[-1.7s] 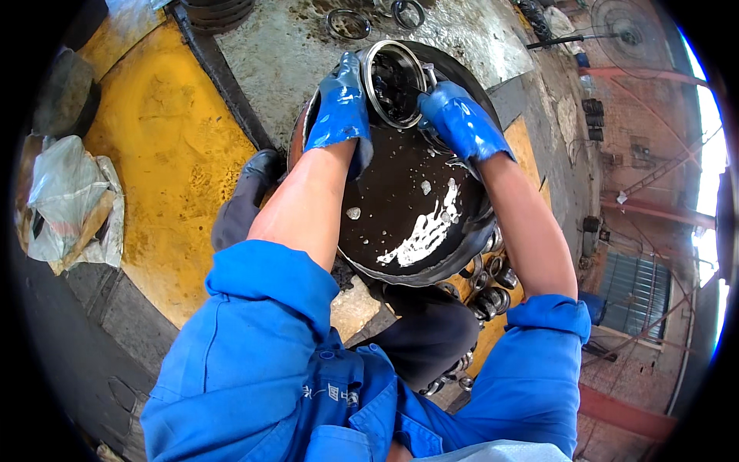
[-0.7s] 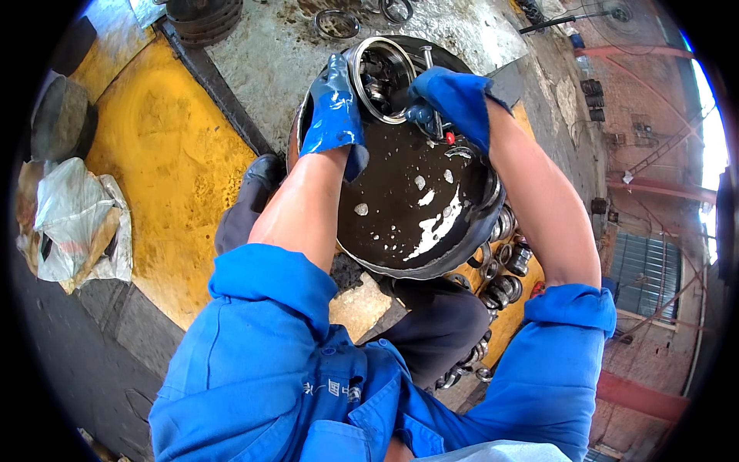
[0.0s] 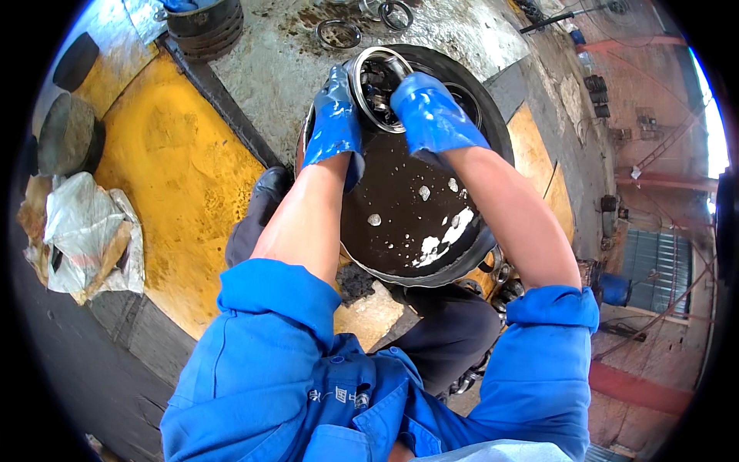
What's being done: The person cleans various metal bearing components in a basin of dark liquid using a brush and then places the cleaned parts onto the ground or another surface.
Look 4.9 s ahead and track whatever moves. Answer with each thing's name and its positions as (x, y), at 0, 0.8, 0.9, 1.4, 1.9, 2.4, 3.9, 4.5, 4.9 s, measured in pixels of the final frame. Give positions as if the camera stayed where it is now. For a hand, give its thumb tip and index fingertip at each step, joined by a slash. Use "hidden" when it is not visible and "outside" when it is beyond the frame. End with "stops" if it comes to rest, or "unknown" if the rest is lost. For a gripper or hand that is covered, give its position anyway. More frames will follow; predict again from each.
large steel bearing ring: (385, 89) (367, 88) (369, 88) (369, 88) (365, 87) (366, 88) hidden (380, 90) (383, 95)
flat metal scraper with bolt: (400, 95) (376, 90) (377, 89) (367, 82) (374, 88) (389, 62) (393, 80) (432, 119) (414, 99)
left hand: (335, 73)/(360, 85) (320, 72)/(346, 81) (321, 74)/(346, 82) (317, 79)/(345, 86) (311, 70)/(342, 74) (315, 70)/(346, 71) unknown
right hand: (401, 109)/(400, 100) (383, 88)/(379, 84) (386, 86)/(381, 83) (384, 91)/(382, 90) (391, 84)/(387, 81) (398, 99)/(400, 96) (402, 103)/(408, 103) (412, 116)/(410, 126) (404, 111)/(406, 103)

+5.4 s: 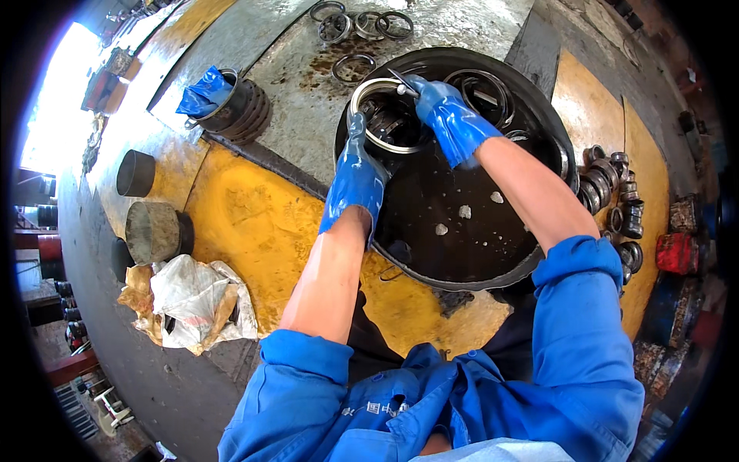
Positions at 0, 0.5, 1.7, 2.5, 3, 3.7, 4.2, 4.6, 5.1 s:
large steel bearing ring: (388, 115) (391, 121) (385, 134) (394, 136) (390, 132) (391, 130) (410, 124) (399, 119) (410, 123)
flat metal scraper with bolt: (405, 84) (417, 84) (419, 100) (409, 142) (397, 127) (387, 129) (400, 117) (399, 104) (409, 110)
left hand: (363, 128)/(377, 124) (370, 141)/(388, 140) (376, 156)/(392, 156) (392, 157)/(409, 156) (397, 153)/(412, 151) (395, 147)/(409, 143) (414, 144)/(421, 145) (422, 144)/(430, 145) (416, 143)/(426, 143)
right hand: (423, 98)/(410, 83) (418, 98)/(419, 88) (408, 119)/(407, 111) (439, 150)/(408, 131) (417, 127)/(408, 120) (402, 126)/(409, 126) (411, 119)/(416, 113) (418, 118)/(438, 119) (427, 110)/(432, 110)

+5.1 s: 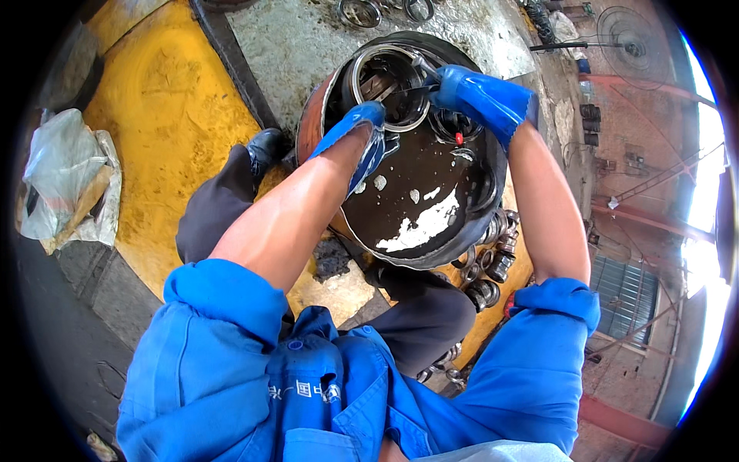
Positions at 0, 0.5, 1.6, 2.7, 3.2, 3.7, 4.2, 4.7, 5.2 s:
large steel bearing ring: (390, 88) (390, 98) (372, 87) (379, 88) stops
flat metal scraper with bolt: (421, 80) (410, 103) (395, 83) (411, 73) (398, 72) (386, 83) (429, 100) (418, 108) (417, 110)
left hand: (384, 107)/(388, 112) (364, 103)/(371, 106) (351, 106)/(362, 113) (360, 103)/(368, 117) (361, 97)/(370, 113) (360, 95)/(370, 109) (351, 87)/(363, 97) stops
right hand: (439, 92)/(438, 94) (428, 107)/(415, 104) (402, 87)/(385, 101) (397, 105)/(393, 110) (389, 75)/(376, 91) (388, 87)/(370, 98) (442, 106)/(435, 113) (431, 113)/(430, 119) (431, 113)/(432, 118)

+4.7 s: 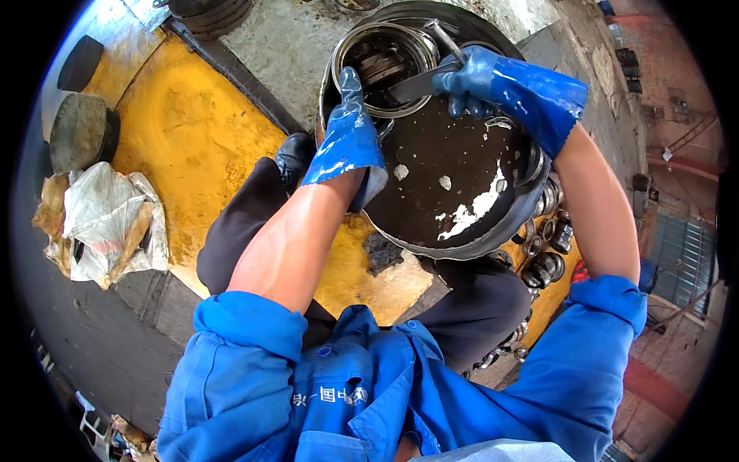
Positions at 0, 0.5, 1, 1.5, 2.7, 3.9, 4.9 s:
large steel bearing ring: (385, 69) (382, 70) (389, 70) (388, 67) (420, 161) (428, 174) (434, 154)
flat metal scraper with bolt: (423, 83) (423, 85) (446, 72) (425, 59) (513, 158) (517, 172) (474, 169)
left hand: (349, 83)/(367, 86) (348, 83)/(364, 84) (350, 81)/(363, 81) (360, 84)/(370, 84) (404, 160)/(398, 168) (424, 194)/(429, 153) (429, 175)/(421, 137)
right hand: (438, 85)/(441, 92) (438, 86)/(443, 91) (457, 85)/(460, 83) (453, 72)/(442, 56) (512, 167)/(501, 160) (518, 179)/(510, 173) (471, 190)/(471, 182)

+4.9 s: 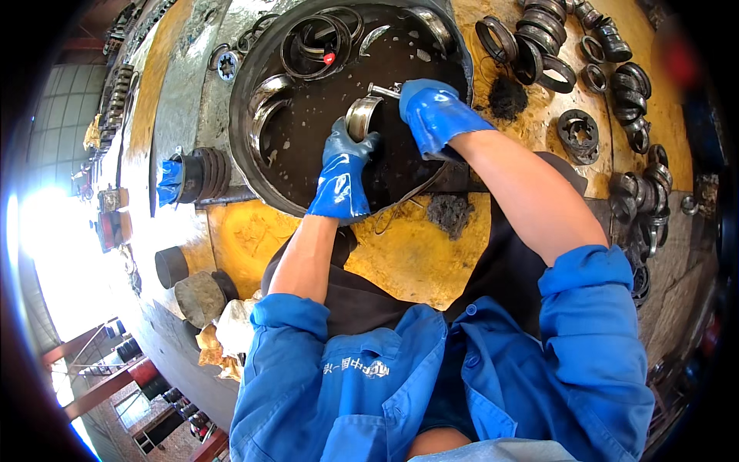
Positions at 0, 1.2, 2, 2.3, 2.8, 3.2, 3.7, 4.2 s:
large steel bearing ring: (365, 120) (354, 114) (340, 114) (337, 121) (345, 115) (352, 113) (328, 115) (340, 120)
flat metal scraper with bolt: (393, 95) (395, 50) (397, 55) (389, 64) (391, 61) (398, 59) (342, 115) (344, 122)
left hand: (375, 137)/(347, 120) (346, 135)/(328, 107) (305, 114)/(302, 105) (295, 121)/(302, 113) (292, 125)/(302, 113) (309, 120)/(321, 113) (304, 127)/(310, 120) (312, 130)/(318, 122)
right hand: (409, 111)/(410, 104) (394, 59)/(399, 55) (373, 63)/(381, 72) (374, 66)/(381, 74) (382, 66)/(390, 73) (392, 57)/(400, 63) (390, 118)/(348, 102) (382, 121)/(342, 110)

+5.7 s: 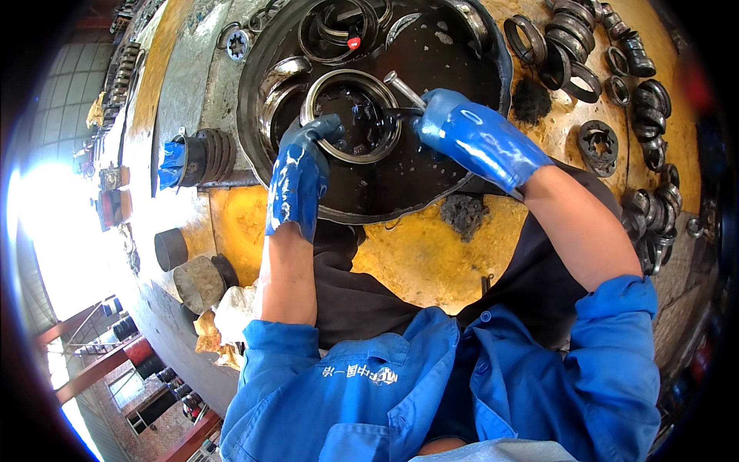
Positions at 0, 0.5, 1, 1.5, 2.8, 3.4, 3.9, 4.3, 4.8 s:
large steel bearing ring: (351, 115) (358, 113) (349, 104) (376, 118) (380, 126) (386, 126) (387, 127) (383, 133) (391, 138)
flat metal scraper with bolt: (405, 107) (393, 131) (380, 95) (352, 152) (389, 99) (361, 157) (370, 152) (407, 136) (424, 127)
left hand: (327, 122)/(330, 117) (325, 120)/(333, 112) (321, 122)/(336, 115) (354, 131)/(365, 128) (347, 128)/(360, 120) (357, 132)/(359, 127) (364, 126)/(361, 118) (370, 131)/(373, 124) (384, 141)/(381, 131)
right hand: (414, 124)/(417, 124) (399, 136)/(403, 157) (389, 103)/(383, 117) (410, 160)/(370, 148) (412, 123)/(392, 104) (420, 174)/(373, 149) (417, 183)/(383, 141) (432, 150)/(417, 132) (447, 139)/(448, 136)

